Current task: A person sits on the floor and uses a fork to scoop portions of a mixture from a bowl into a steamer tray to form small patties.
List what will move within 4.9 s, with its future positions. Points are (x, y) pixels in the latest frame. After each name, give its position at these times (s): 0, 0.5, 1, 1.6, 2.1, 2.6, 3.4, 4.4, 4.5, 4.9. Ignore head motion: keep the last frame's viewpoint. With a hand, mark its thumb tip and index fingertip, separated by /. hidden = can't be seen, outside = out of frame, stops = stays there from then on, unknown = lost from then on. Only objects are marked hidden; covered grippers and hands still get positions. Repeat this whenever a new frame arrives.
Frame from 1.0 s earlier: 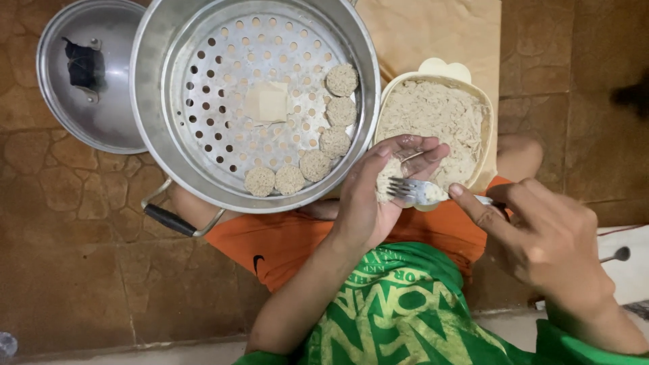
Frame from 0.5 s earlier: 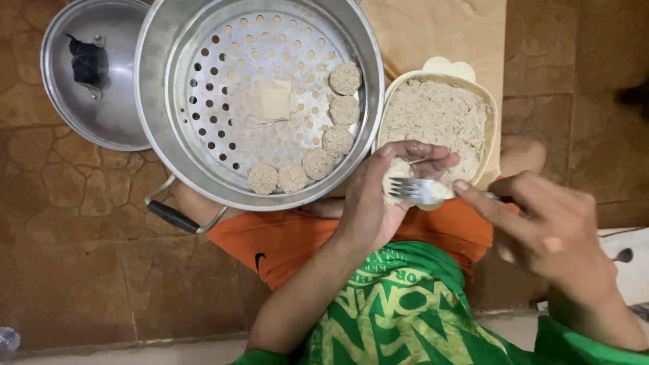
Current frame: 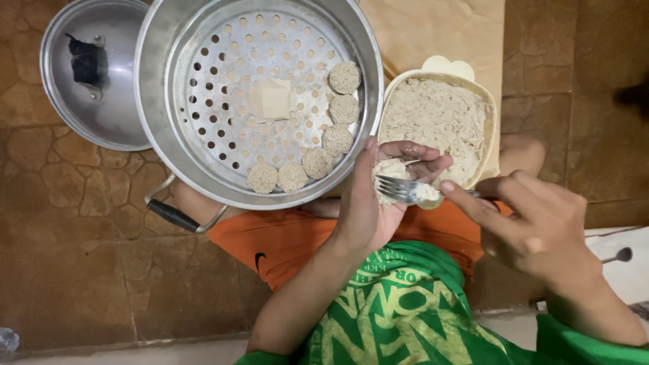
metal fork: (436, 194) (435, 194) (454, 195) (452, 176) (442, 178) (444, 191) (436, 186) (451, 201) (462, 190) (462, 183)
left hand: (373, 138)/(422, 153) (379, 150)/(418, 155) (379, 148)/(415, 149) (386, 150)/(427, 144) (385, 149)/(422, 139) (387, 150)/(419, 143) (383, 149)/(417, 142) (380, 149)/(412, 138) (378, 149)/(410, 138) (380, 153)/(416, 140)
right hand: (503, 199)/(447, 185) (508, 203)/(451, 183) (517, 193)/(470, 188) (504, 194)/(465, 172) (501, 189)/(454, 174) (511, 196)/(458, 185) (498, 194)/(446, 180) (512, 217)/(462, 196) (521, 210)/(472, 187) (526, 210)/(476, 182)

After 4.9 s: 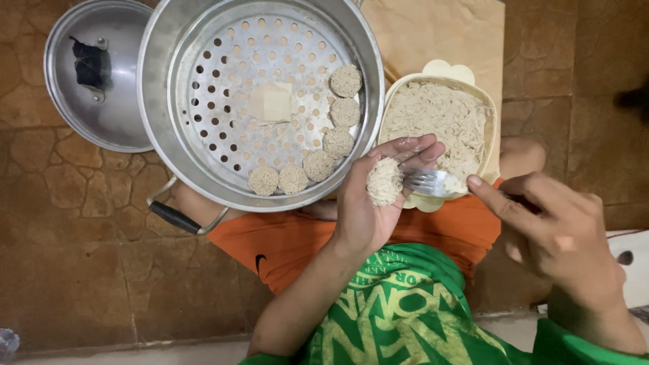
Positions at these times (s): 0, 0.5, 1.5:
right hand: (527, 213)/(477, 184) (510, 202)/(467, 183) (514, 210)/(466, 187)

